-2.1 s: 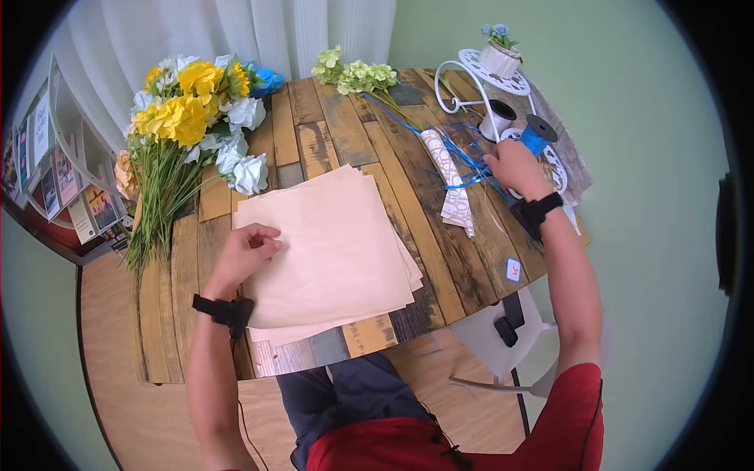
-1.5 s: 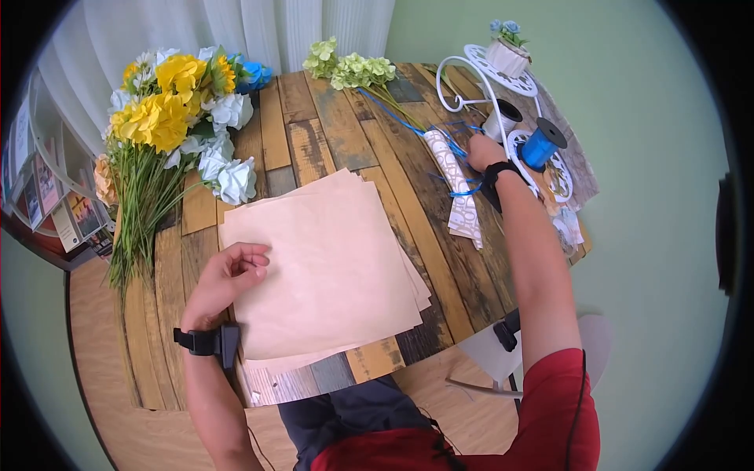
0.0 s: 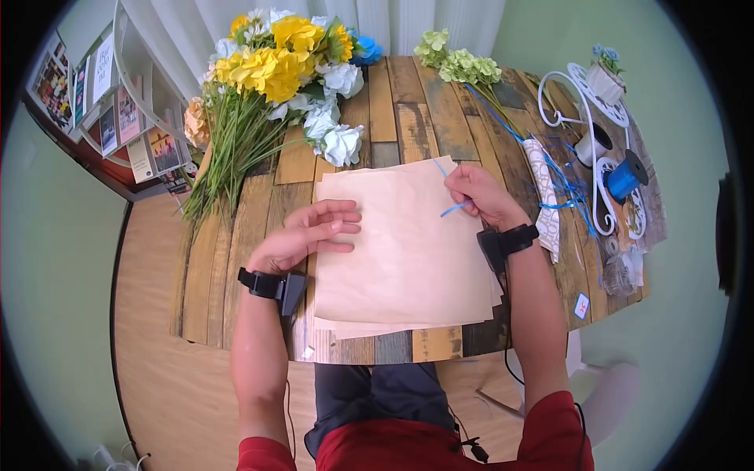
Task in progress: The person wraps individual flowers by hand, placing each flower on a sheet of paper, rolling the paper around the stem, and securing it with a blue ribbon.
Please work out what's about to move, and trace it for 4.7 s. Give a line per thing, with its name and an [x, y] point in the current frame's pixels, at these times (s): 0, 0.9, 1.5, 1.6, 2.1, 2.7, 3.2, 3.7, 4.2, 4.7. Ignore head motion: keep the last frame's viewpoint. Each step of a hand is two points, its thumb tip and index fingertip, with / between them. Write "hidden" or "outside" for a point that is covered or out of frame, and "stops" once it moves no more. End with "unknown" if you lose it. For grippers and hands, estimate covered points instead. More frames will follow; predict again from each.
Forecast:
short blue ribbon piece: [459, 205] [399, 186] [417, 179] [424, 179] [418, 181] [443, 170] [510, 168] [494, 152] [489, 167] [476, 157]
white flower stem: hidden hidden hidden hidden [224, 115] [382, 177] [431, 210] [446, 153] stops
wrapping paper sheet with patterned back: [401, 245] [401, 245] [401, 245] [401, 245] [401, 245] [401, 245] [401, 245] [401, 245] [418, 239] [415, 237]
left hand: [346, 224]/[356, 207] [358, 170]/[366, 180] [371, 175]/[379, 178] [370, 167]/[379, 164] [230, 142]/[224, 147] [381, 172]/[383, 185] [430, 238]/[414, 251] [410, 213]/[387, 231] [354, 209]/[337, 212] [345, 200]/[332, 208]
right hand: [447, 182]/[451, 188] [447, 196]/[448, 204] [455, 185]/[451, 192] [458, 185]/[454, 191] [460, 185]/[456, 190] [480, 178]/[475, 185] [524, 157]/[520, 162] [512, 162]/[514, 172] [515, 165]/[509, 182] [483, 187]/[492, 199]

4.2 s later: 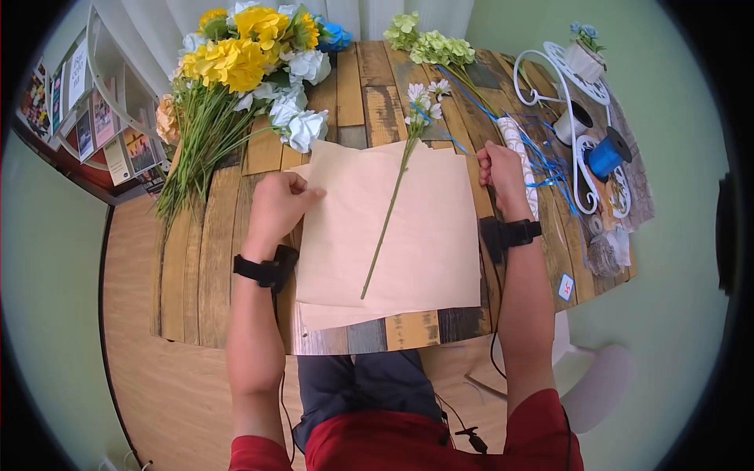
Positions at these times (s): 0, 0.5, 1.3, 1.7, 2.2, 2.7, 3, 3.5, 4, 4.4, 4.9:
short blue ribbon piece: [461, 146] [445, 136] [449, 138] [459, 137] [467, 147] [466, 138] [462, 140] [467, 170] [445, 156] [448, 154] [440, 165]
white flower stem: [398, 186] [398, 186] [398, 186] [398, 186] [398, 186] [398, 186] [398, 186] [398, 186] [416, 121] [412, 126] [411, 126]
wrapping paper sheet with patterned back: [391, 224] [388, 222] [408, 223] [414, 228] [418, 227] [422, 218] [421, 218] [419, 214] [389, 204] [376, 208] [383, 211]
left hand: [319, 195]/[302, 199] [309, 186]/[297, 195] [359, 201]/[371, 205] [376, 246]/[399, 218] [405, 247]/[411, 202] [434, 240]/[432, 192] [430, 231]/[428, 187] [418, 229]/[420, 205] [402, 200]/[393, 198] [371, 201]/[355, 189] [408, 219]/[377, 211]
right hand: [488, 142]/[482, 160] [454, 166]/[465, 179] [457, 161]/[470, 187] [463, 153]/[464, 167] [457, 176]/[461, 169] [459, 178]/[463, 165] [457, 178]/[458, 180] [449, 185]/[446, 192] [432, 174]/[416, 184] [437, 182]/[428, 183] [446, 183]/[444, 159]

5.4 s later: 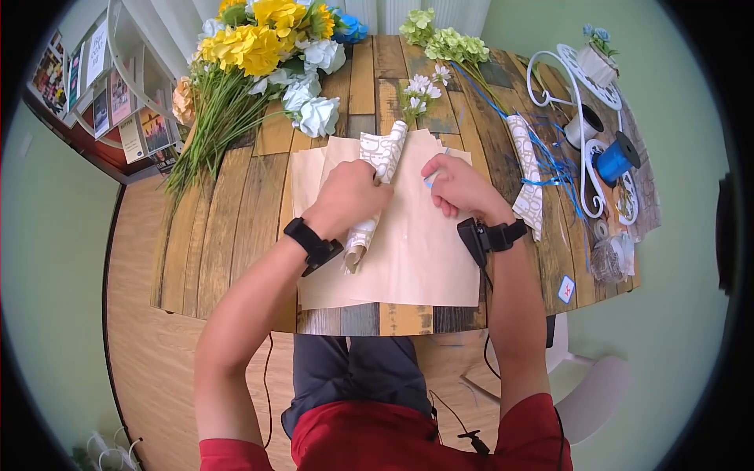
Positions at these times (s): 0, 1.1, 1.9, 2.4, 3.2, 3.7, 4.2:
short blue ribbon piece: [431, 180] hidden [425, 152] [426, 152] [427, 152] hidden hidden
white flower stem: [411, 115] [489, 85] [502, 86] [520, 106] [515, 107] [507, 112] [480, 81]
wrapping paper sheet with patterned back: [373, 194] [440, 167] [445, 141] [455, 161] [445, 190] [440, 189] [410, 173]
left hand: [384, 190]/[367, 193] [432, 210]/[414, 195] [403, 188]/[402, 174] [423, 200]/[436, 184] [429, 192]/[422, 208] [425, 196]/[413, 200] [417, 193]/[417, 198]
right hand: [437, 188]/[426, 184] [444, 147]/[431, 135] [452, 135]/[429, 126] [496, 129]/[448, 113] [499, 120]/[476, 112] [480, 128]/[460, 125] [469, 119]/[439, 125]

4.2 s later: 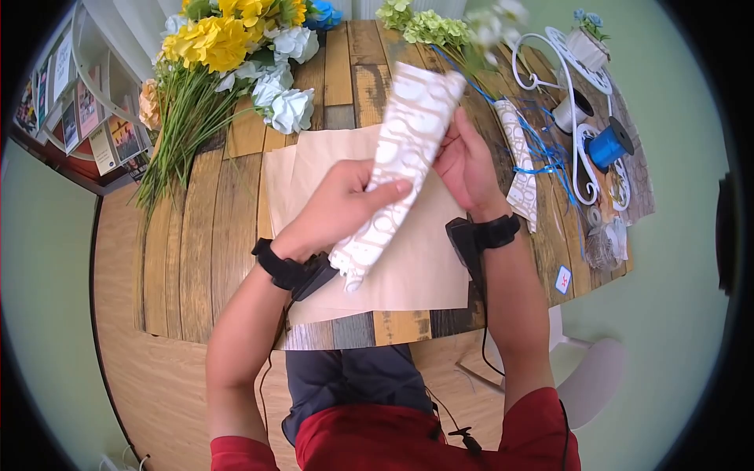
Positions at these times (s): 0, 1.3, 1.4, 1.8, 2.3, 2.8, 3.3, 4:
short blue ribbon piece: hidden [363, 159] [359, 154] [363, 158] [345, 168] [358, 196] [386, 159] [408, 150]
white flower stem: [471, 66] [413, 64] [433, 66] [452, 70] [465, 73] [483, 97] [500, 107] [521, 120]
wrapping paper sheet with patterned back: [398, 171] [405, 195] [396, 179] [395, 167] [389, 160] [394, 150] [406, 155] [398, 142]
left hand: [409, 194]/[408, 197] [349, 145]/[369, 151] [346, 146]/[361, 151] [368, 158]/[371, 152] [385, 180]/[379, 159] [359, 178]/[362, 172] [377, 188]/[371, 177] [402, 189]/[407, 182]
right hand: [462, 107]/[428, 115] [408, 153]/[388, 152] [407, 149]/[392, 153] [406, 143]/[399, 146] [408, 137]/[401, 136] [413, 138]/[405, 144] [441, 124]/[421, 128] [431, 119]/[417, 121]

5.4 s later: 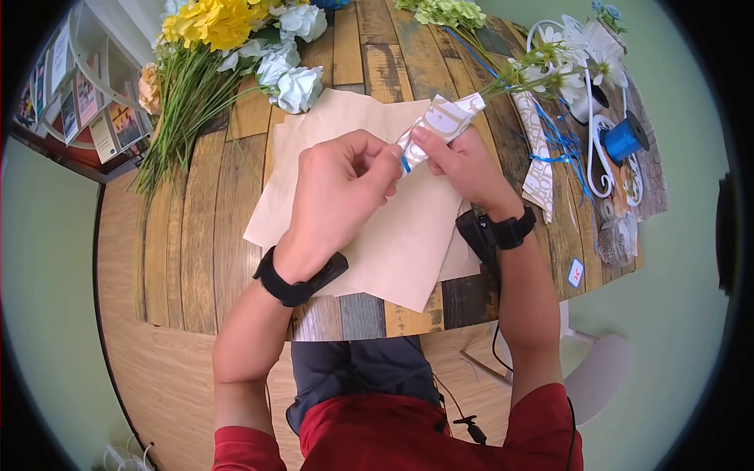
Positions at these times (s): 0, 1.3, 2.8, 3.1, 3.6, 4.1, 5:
short blue ribbon piece: [405, 164] [366, 166] [436, 162] [464, 141] [451, 152] [439, 154] [401, 168]
white flower stem: [498, 88] [451, 67] [464, 100] [441, 86] [413, 94] [410, 95] [443, 98]
wrapping paper sheet with patterned back: [422, 139] [380, 162] [418, 196] [463, 199] [454, 209] [433, 215] [401, 208]
left hand: [396, 152]/[392, 165] [388, 169]/[382, 168] [424, 202]/[421, 197] [402, 171]/[408, 149] [426, 210]/[428, 200] [429, 225]/[440, 217] [388, 170]/[388, 179]
right hand: [415, 134]/[409, 139] [418, 133]/[415, 150] [430, 130]/[430, 140] [460, 109]/[451, 125] [445, 114]/[435, 133] [438, 116]/[427, 136] [415, 148]/[416, 158]

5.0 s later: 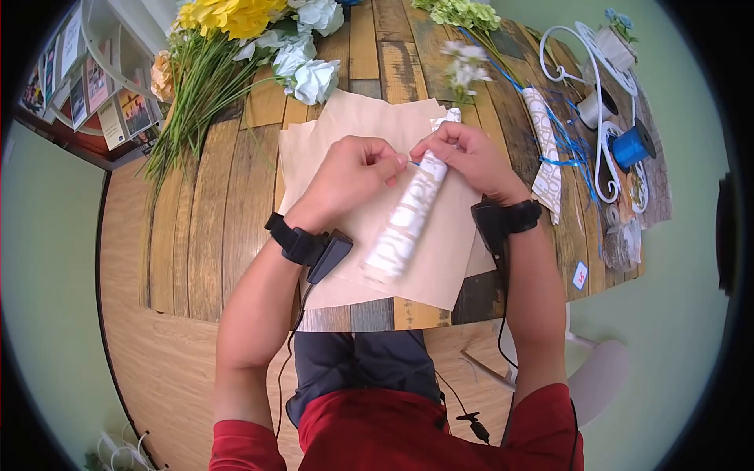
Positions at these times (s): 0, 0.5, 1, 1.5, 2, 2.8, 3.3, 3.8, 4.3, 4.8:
short blue ribbon piece: [416, 162] [442, 160] [435, 176] [441, 157] [428, 151] [412, 145] [396, 148] [418, 152] [416, 164] [416, 159]
white flower stem: [459, 97] [462, 102] [455, 106] [456, 100] [454, 103] [451, 104] [450, 107] [442, 105] stops
wrapping paper sheet with patterned back: [415, 203] [415, 208] [411, 211] [416, 206] [409, 207] [392, 201] [388, 205] [398, 211] [397, 211] [392, 210]
left hand: [403, 164]/[403, 173] [424, 187]/[426, 184] [426, 184]/[427, 181] [433, 182]/[435, 177] [430, 173]/[434, 168] [408, 153]/[403, 144] [405, 154]/[397, 155] [411, 172]/[402, 168] [407, 175]/[406, 168] [402, 165]/[405, 152]
right hand: [430, 144]/[431, 154] [422, 155]/[426, 158] [419, 153]/[415, 161] [418, 148]/[412, 146] [419, 140]/[412, 148] [410, 170]/[412, 163] [413, 172]/[410, 169] [412, 155]/[396, 157] [413, 153]/[395, 155] [412, 153]/[401, 159]

